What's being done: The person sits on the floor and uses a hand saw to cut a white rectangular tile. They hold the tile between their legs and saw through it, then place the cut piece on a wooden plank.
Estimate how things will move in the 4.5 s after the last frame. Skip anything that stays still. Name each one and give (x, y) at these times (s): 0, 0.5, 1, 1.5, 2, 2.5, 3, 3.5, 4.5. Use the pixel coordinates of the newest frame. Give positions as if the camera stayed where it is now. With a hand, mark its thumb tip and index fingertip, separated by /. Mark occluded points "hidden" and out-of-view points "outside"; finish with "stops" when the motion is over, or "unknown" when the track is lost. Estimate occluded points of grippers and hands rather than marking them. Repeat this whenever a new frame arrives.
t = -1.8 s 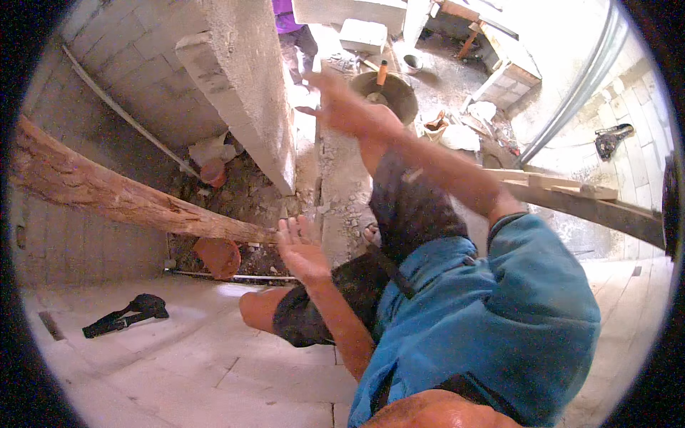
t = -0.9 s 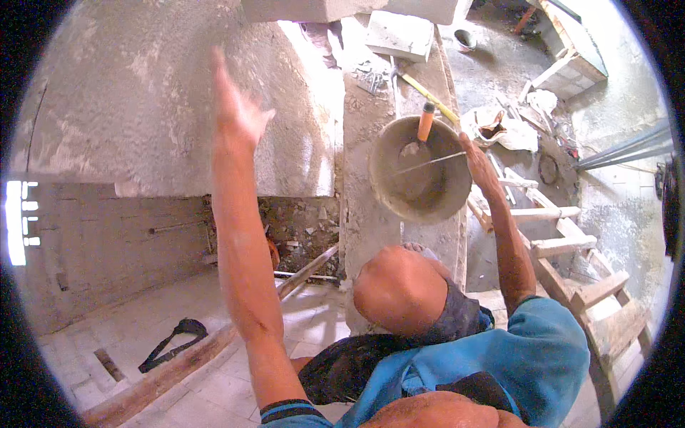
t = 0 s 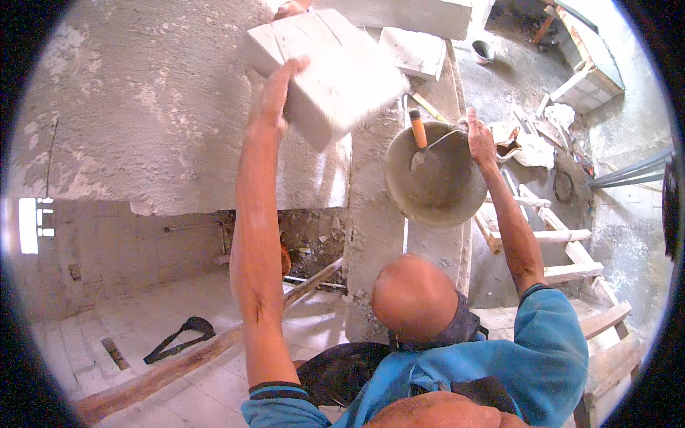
white rectangular block: (326, 75) (320, 245) (353, 307) (367, 294) (358, 315) (358, 311) (344, 319) (341, 318) (354, 285)
left hand: (306, 65)/(278, 61) (299, 300)/(245, 265) (339, 340)/(333, 316) (333, 333)/(349, 321) (317, 325)/(317, 311) (322, 321)/(319, 308) (313, 331)/(310, 316) (309, 333)/(311, 325) (322, 326)/(328, 303)
right hand: (470, 110)/(462, 124) (341, 190)/(349, 153) (321, 351)/(309, 286) (350, 345)/(308, 321) (350, 346)/(318, 323) (362, 341)/(332, 314) (373, 339)/(332, 323) (377, 334)/(339, 326) (363, 315)/(393, 272)

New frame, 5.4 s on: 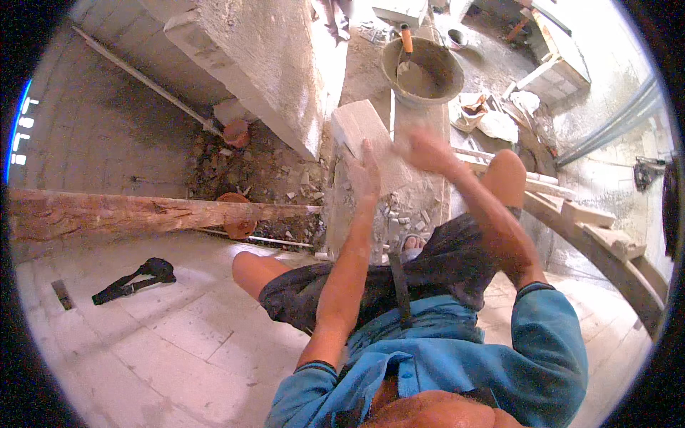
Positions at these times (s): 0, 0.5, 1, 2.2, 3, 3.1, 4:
white rectangular block: (370, 146) (378, 143) (357, 156) (372, 171) (372, 171) (372, 171) (372, 147)
hand saw with orange handle: hidden (352, 3) (369, 28) (555, 173) (434, 143) (443, 146) (388, 177)
left hand: (369, 140)/(342, 139) (376, 138)/(349, 134) (358, 146)/(329, 147) (381, 132)/(383, 107) (403, 171)/(422, 175) (355, 196)/(377, 193) (358, 175)/(394, 162)
right hand: (394, 151)/(397, 131) (345, 1)/outside (360, 6)/(364, 14) (636, 203)/(612, 221) (462, 225)/(457, 218) (456, 227)/(453, 223) (421, 250)/(427, 239)

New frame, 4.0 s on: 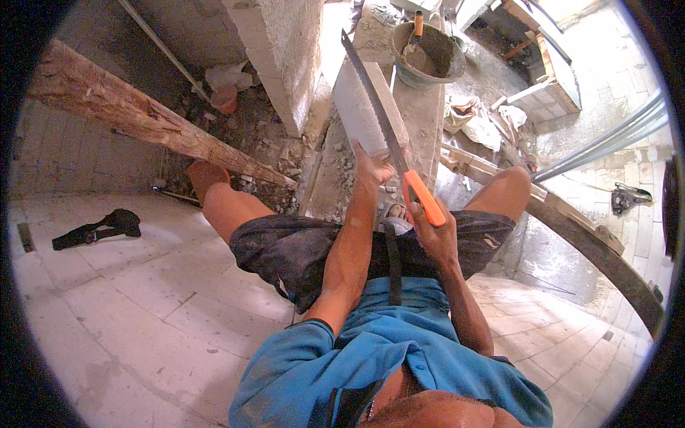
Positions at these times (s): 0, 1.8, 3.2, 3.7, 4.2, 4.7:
hand saw with orange handle: (387, 131) (384, 155) (360, 108) (377, 137) (382, 141) (364, 109)
left hand: (348, 139)/(385, 133) (349, 139)/(383, 132) (351, 137)/(377, 125) (358, 150)/(356, 154) (359, 155)/(367, 159) (345, 137)/(368, 123)
right hand: (414, 207)/(418, 199) (407, 224)/(409, 215) (391, 169)/(392, 164) (405, 218)/(406, 209) (400, 223)/(402, 216) (384, 173)/(388, 167)

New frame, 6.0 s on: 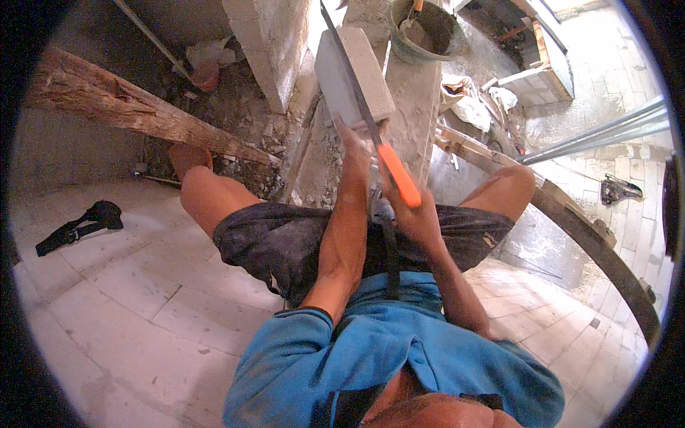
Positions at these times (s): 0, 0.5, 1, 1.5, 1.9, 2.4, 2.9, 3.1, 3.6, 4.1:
white rectangular block: (354, 78) (339, 75) (346, 79) (341, 78) (344, 80) (339, 79) (342, 94) (352, 105) stops
hand saw with orange handle: (364, 107) (345, 95) (377, 143) (367, 88) (361, 84) (355, 96) (388, 114) (381, 117) (372, 116) (374, 110)
left hand: (323, 110)/(350, 97) (324, 106)/(350, 96) (328, 108)/(350, 98) (325, 110)/(350, 99) (326, 108)/(346, 95) (324, 106)/(345, 93) (329, 131)/(353, 122) (340, 153)/(340, 157) (369, 164)/(326, 131) (367, 161)/(331, 138)
right hand: (386, 204)/(389, 186) (376, 175)/(379, 171) (407, 246)/(414, 244) (396, 158)/(395, 168) (387, 155)/(387, 156) (390, 166)/(389, 168) (429, 191)/(421, 192) (405, 196)/(404, 190) (398, 198)/(398, 197) (404, 192)/(402, 189)

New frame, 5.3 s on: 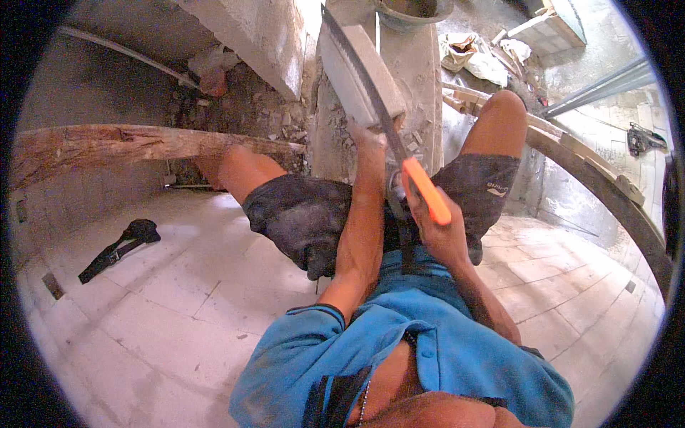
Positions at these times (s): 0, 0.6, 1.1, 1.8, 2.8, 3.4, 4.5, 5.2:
white rectangular block: (361, 78) (358, 78) (355, 72) (356, 75) (359, 70) (363, 61) (356, 62) (350, 60)
hand saw with orange handle: (383, 116) (361, 80) (358, 88) (376, 109) (389, 89) (367, 73) (368, 93) (350, 71)
left hand: (348, 109)/(375, 96) (353, 109)/(369, 91) (341, 113)/(364, 95) (345, 113)/(366, 95) (344, 107)/(371, 92) (353, 92)/(374, 77) (350, 93)/(370, 78) (339, 95)/(361, 78)
right hand: (413, 194)/(413, 184) (401, 157)/(401, 148) (394, 173)/(395, 166) (416, 196)/(416, 187) (427, 179)/(432, 188) (400, 146)/(403, 136) (398, 153)/(402, 145) (386, 136)/(389, 134)

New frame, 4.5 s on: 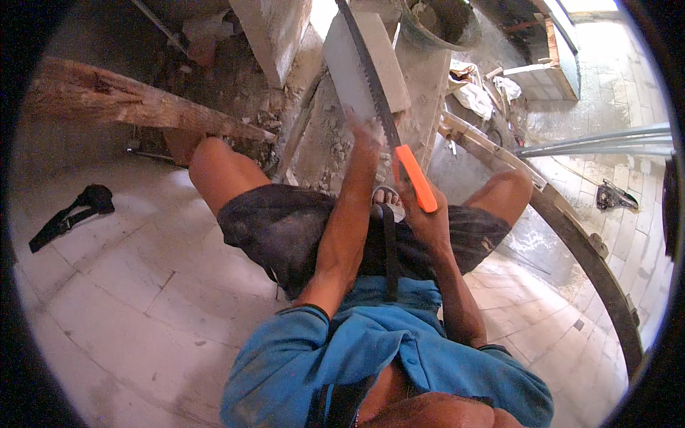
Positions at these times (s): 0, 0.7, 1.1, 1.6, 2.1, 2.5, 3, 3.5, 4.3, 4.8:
hand saw with orange handle: (381, 105) (368, 76) (370, 95) (393, 116) (377, 58) (378, 80) (382, 67) (381, 86) (383, 101) (389, 102)
left hand: (351, 97)/(373, 85) (337, 95)/(363, 83) (343, 96)/(367, 89) (339, 100)/(362, 88) (338, 96)/(361, 85) (339, 96)/(360, 85) (341, 96)/(364, 85) (336, 100)/(358, 89) (342, 96)/(364, 88) (347, 91)/(367, 83)
right hand: (398, 176)/(400, 167) (388, 154)/(390, 152) (393, 182)/(395, 176) (416, 229)/(419, 224) (396, 120)/(398, 115) (403, 155)/(404, 154) (402, 134)/(404, 136) (402, 159)/(405, 162) (403, 187)/(404, 186) (405, 191)/(406, 181)

